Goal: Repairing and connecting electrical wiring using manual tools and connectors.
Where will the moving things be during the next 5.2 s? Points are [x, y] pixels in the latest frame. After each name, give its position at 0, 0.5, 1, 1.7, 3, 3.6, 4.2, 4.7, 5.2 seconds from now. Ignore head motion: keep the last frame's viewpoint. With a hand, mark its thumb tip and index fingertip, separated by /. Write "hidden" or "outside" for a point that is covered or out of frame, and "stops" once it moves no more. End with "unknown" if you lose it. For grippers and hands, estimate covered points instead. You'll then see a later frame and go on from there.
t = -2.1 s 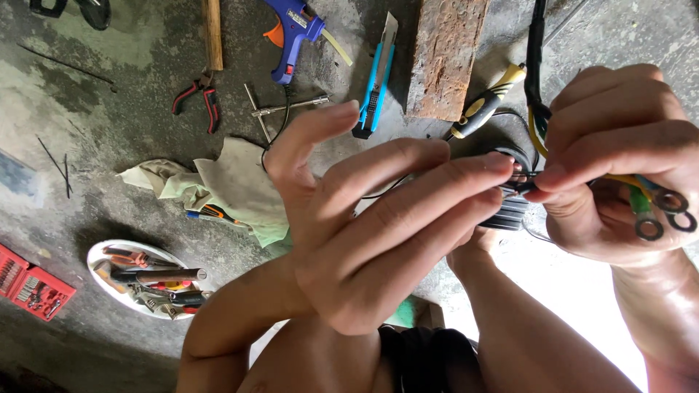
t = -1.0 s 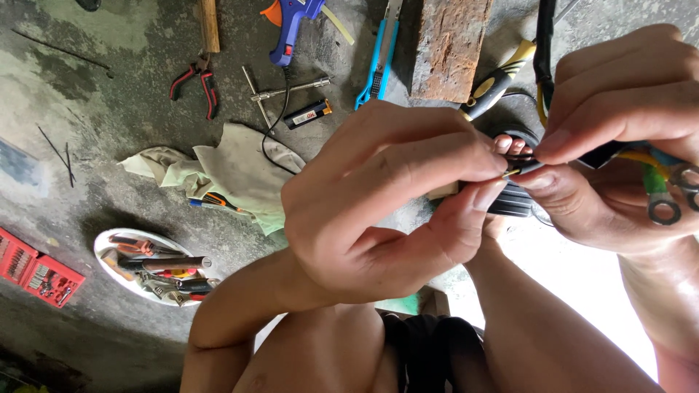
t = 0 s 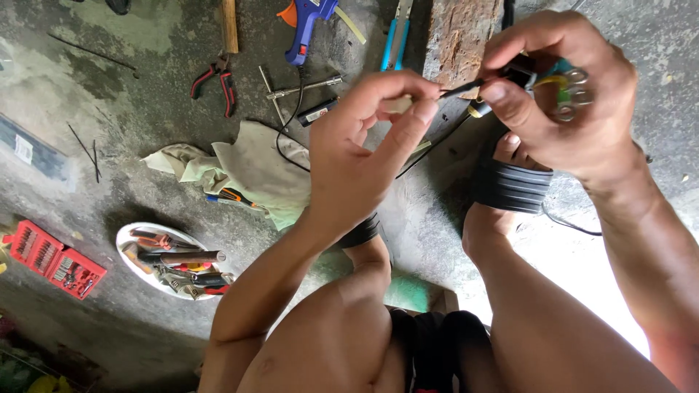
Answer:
wiring harness with white connector and ring terminals: [516, 74] [514, 90] [495, 61] [499, 63] [461, 70] [475, 75] [478, 88] stops
left hand: [425, 109]/[422, 94] [449, 110]/[449, 91] [436, 91]/[428, 83] [421, 90]/[422, 76] [386, 139]/[379, 109] [388, 150]/[373, 122] [389, 153]/[374, 123] [383, 153]/[365, 120] [383, 151]/[360, 116]
right hand: [487, 85]/[506, 62] [479, 101]/[499, 77] [473, 83]/[494, 43] [475, 72]/[480, 71] [444, 101]/[444, 75] [441, 108]/[459, 81] [434, 107]/[453, 87] [452, 111]/[470, 90] [450, 111]/[469, 90]

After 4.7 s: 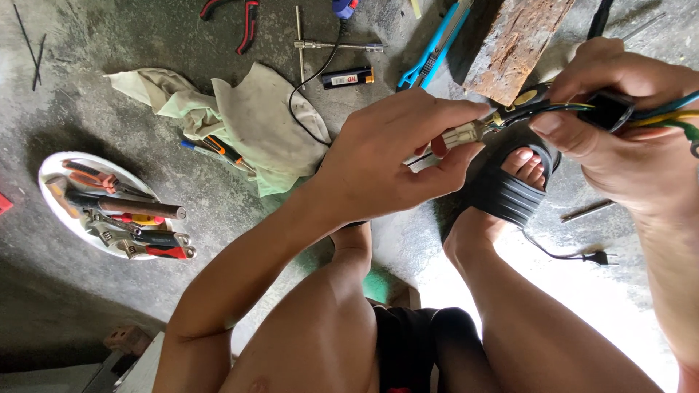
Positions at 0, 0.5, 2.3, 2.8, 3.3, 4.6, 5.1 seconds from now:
wiring harness with white connector and ring terminals: [605, 111] [610, 113] hidden hidden outside [555, 54] [558, 51]
black and yellow lighter: [347, 77] [347, 77] [347, 77] [347, 77] [347, 77] [413, 82] [430, 66]
left hand: [472, 152]/[484, 113] [479, 151]/[490, 107] [315, 120]/[307, 113] [309, 123]/[299, 115] [368, 74]/[361, 53] [429, 85]/[439, 23] [458, 72]/[452, 35]

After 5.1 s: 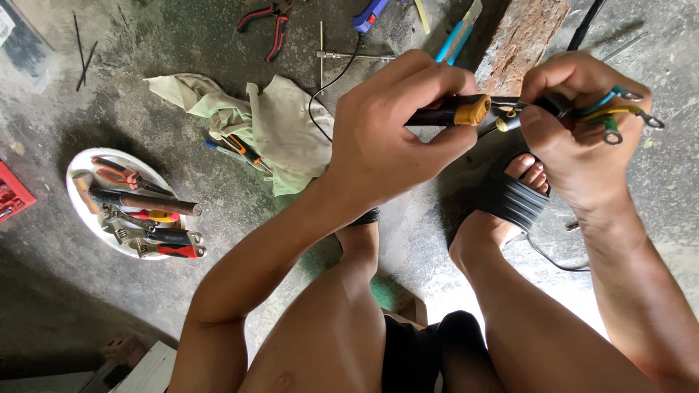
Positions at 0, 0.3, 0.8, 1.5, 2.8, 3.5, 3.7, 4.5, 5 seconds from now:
wiring harness with white connector and ring terminals: [554, 105] [551, 109] [565, 106] [582, 116] [588, 111] [562, 101] [558, 104] stops
black and yellow lighter: [446, 112] [457, 98] [431, 93] [496, 118] [489, 123] [460, 167] [472, 154] [487, 146] [472, 137]
left hand: [470, 120]/[468, 93] [471, 110]/[467, 75] [462, 104]/[446, 78] [523, 82]/[498, 118] [500, 90]/[496, 107] [453, 111]/[454, 190] [463, 102]/[470, 177] [481, 98]/[481, 171] [465, 90]/[466, 165]
right hand: [533, 111]/[534, 99] [517, 111]/[522, 98] [532, 110]/[533, 98] [555, 149]/[545, 130] [558, 142]/[557, 126] [532, 93]/[537, 95] [531, 96]/[539, 98] [533, 99]/[543, 98] [530, 101]/[543, 101]

